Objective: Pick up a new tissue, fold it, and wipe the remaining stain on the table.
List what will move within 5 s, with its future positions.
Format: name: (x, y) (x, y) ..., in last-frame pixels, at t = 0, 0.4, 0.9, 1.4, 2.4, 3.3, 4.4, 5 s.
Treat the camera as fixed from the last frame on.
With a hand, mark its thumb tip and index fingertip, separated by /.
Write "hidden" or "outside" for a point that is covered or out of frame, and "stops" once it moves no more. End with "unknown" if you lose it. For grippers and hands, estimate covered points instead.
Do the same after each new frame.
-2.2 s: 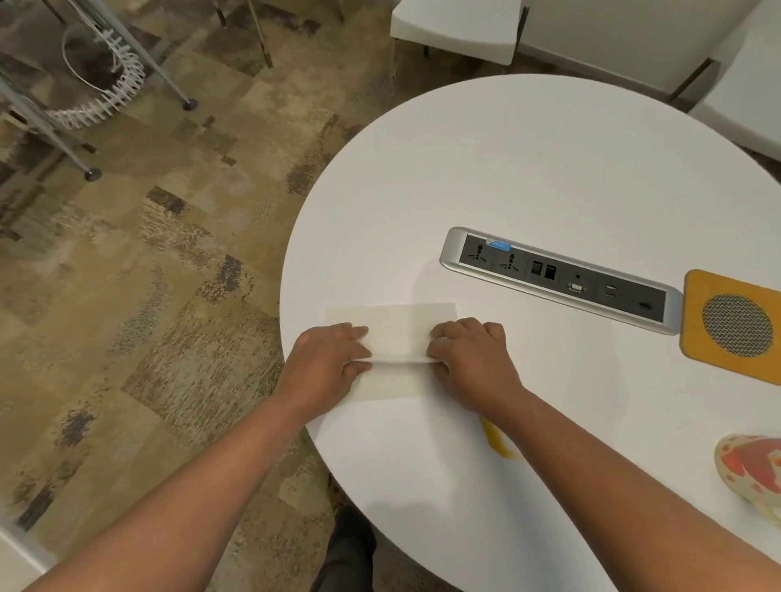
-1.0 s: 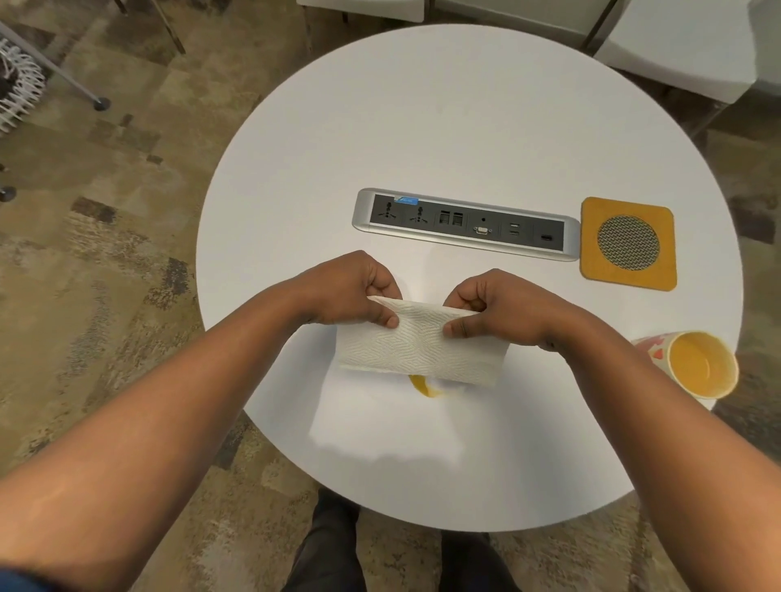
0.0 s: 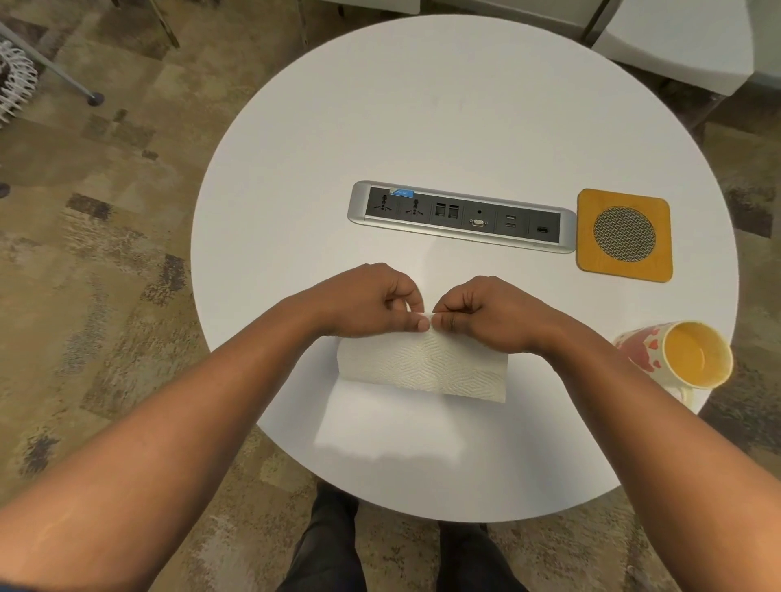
white paper tissue: (423, 359) (452, 350) (461, 321) (468, 276) (445, 354) (416, 360) (408, 349) (412, 288)
left hand: (421, 325)/(414, 322) (381, 310)/(377, 317) (425, 320)/(433, 252) (399, 285)/(443, 269) (371, 341)/(402, 331) (340, 329)/(349, 314) stops
right hand: (431, 316)/(441, 334) (462, 316)/(463, 333) (497, 309)/(466, 312) (541, 315)/(488, 274) (424, 378)/(415, 335) (393, 373)/(400, 331) (376, 363)/(394, 322) (420, 275)/(410, 266)

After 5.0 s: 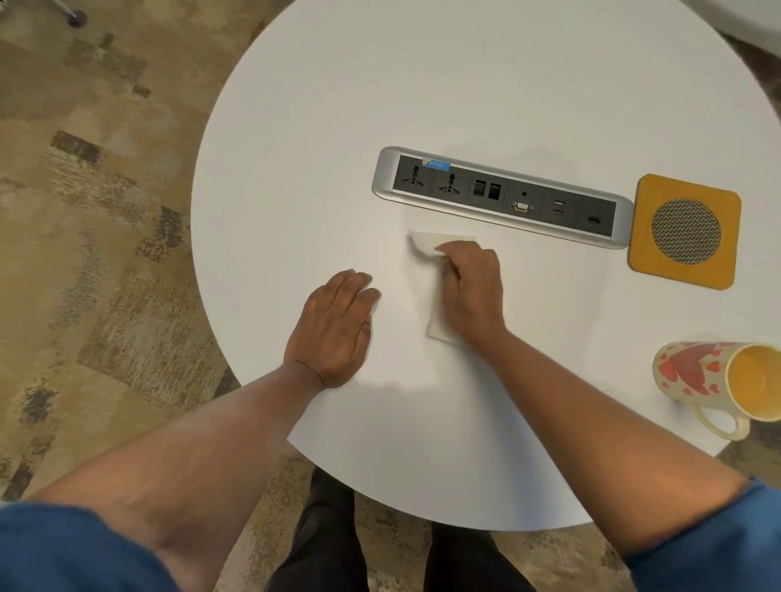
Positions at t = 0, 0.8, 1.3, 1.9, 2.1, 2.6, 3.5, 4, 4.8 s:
white paper tissue: (442, 278) (529, 204) (489, 258) (493, 245) (512, 257) (486, 295) (423, 319) (503, 286) (432, 302)
right hand: (452, 265)/(441, 253) (562, 243)/(543, 210) (502, 278)/(508, 262) (504, 266)/(506, 233) (520, 269)/(522, 211) (504, 293)/(501, 278) (448, 342)/(417, 337) (512, 291)/(493, 270) (452, 310)/(429, 306)

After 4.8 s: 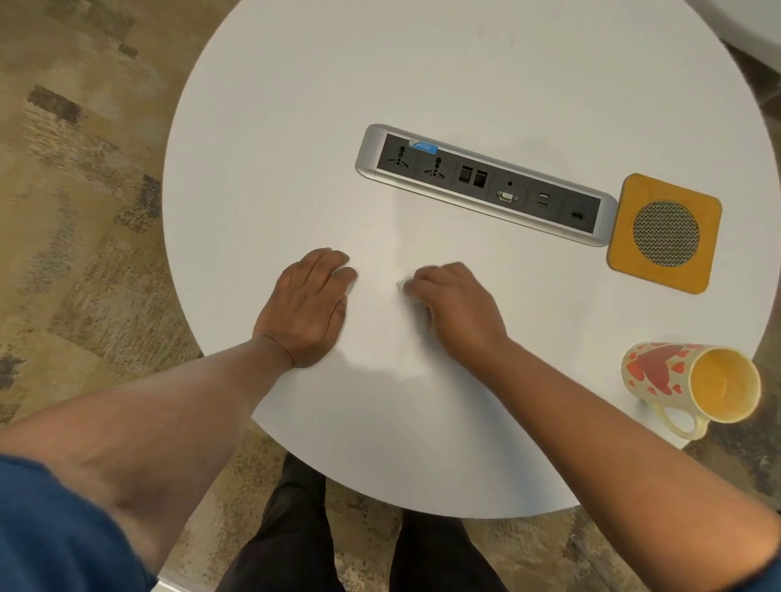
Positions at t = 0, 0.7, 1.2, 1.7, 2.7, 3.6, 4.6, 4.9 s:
white paper tissue: (408, 287) (402, 295) (457, 354) (482, 319) (388, 273) (380, 336) (631, 521) (620, 487)
left hand: (334, 299)/(346, 277) (335, 300)/(345, 278) (335, 298)/(345, 279) (335, 298)/(344, 279) (335, 299)/(345, 278) (336, 301)/(346, 279) (541, 473)/(552, 454) (580, 476)/(586, 459)
right hand: (426, 295)/(405, 291) (420, 318)/(399, 304) (476, 357)/(452, 336) (486, 344)/(481, 317) (402, 287)/(392, 283) (390, 353)/(380, 346) (627, 526)/(641, 521) (622, 506)/(628, 498)

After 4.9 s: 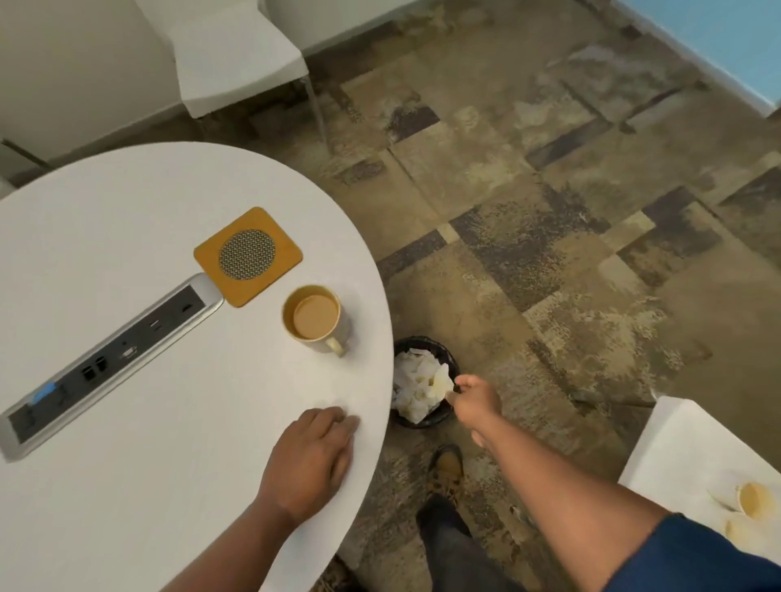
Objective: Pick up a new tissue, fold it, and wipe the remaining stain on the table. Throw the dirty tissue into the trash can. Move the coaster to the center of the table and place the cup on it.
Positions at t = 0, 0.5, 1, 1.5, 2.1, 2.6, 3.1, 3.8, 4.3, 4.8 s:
square wooden coaster with mesh center: (248, 255) (248, 255) (248, 255) (248, 255) (248, 255) (239, 258) (141, 398) (181, 479) stops
left hand: (346, 443)/(352, 421) (346, 419)/(338, 400) (330, 353)/(277, 306) (321, 349)/(290, 300) (234, 302)/(210, 297) (213, 315)/(214, 306) (99, 451)/(96, 464) (159, 529)/(141, 563) (164, 529)/(144, 547) (239, 390)/(238, 364)
right hand: (451, 394)/(455, 380) (436, 359)/(428, 346) (334, 344)/(337, 354) (340, 330)/(337, 347) (299, 245)/(297, 240) (284, 248)/(281, 229) (195, 402)/(168, 386) (223, 487)/(220, 449) (230, 483)/(230, 444) (337, 378)/(343, 361)

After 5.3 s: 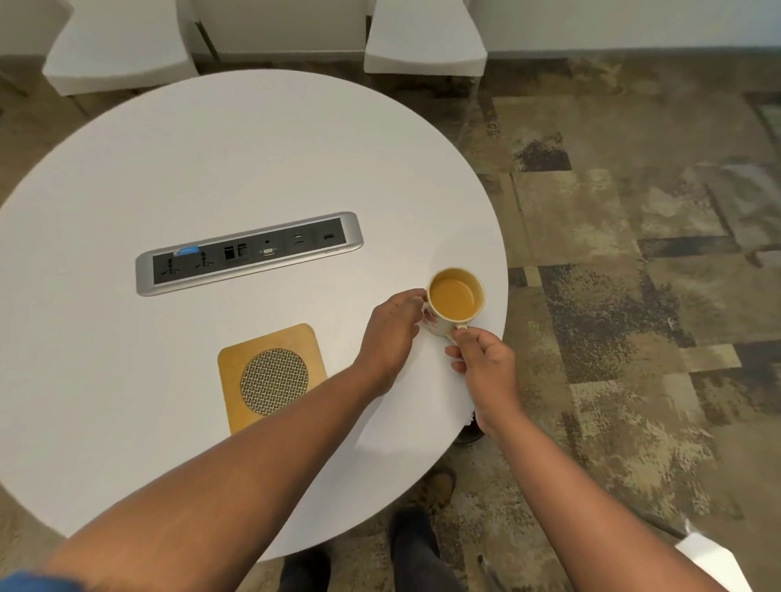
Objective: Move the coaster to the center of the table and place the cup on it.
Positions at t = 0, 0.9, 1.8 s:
mug with red hearts: (451, 303) (345, 325) (258, 377)
left hand: (417, 303)/(444, 297) (282, 337)/(309, 329) (192, 394)/(220, 388)
right hand: (461, 332)/(450, 334) (346, 368)/(330, 376) (263, 418)/(256, 440)

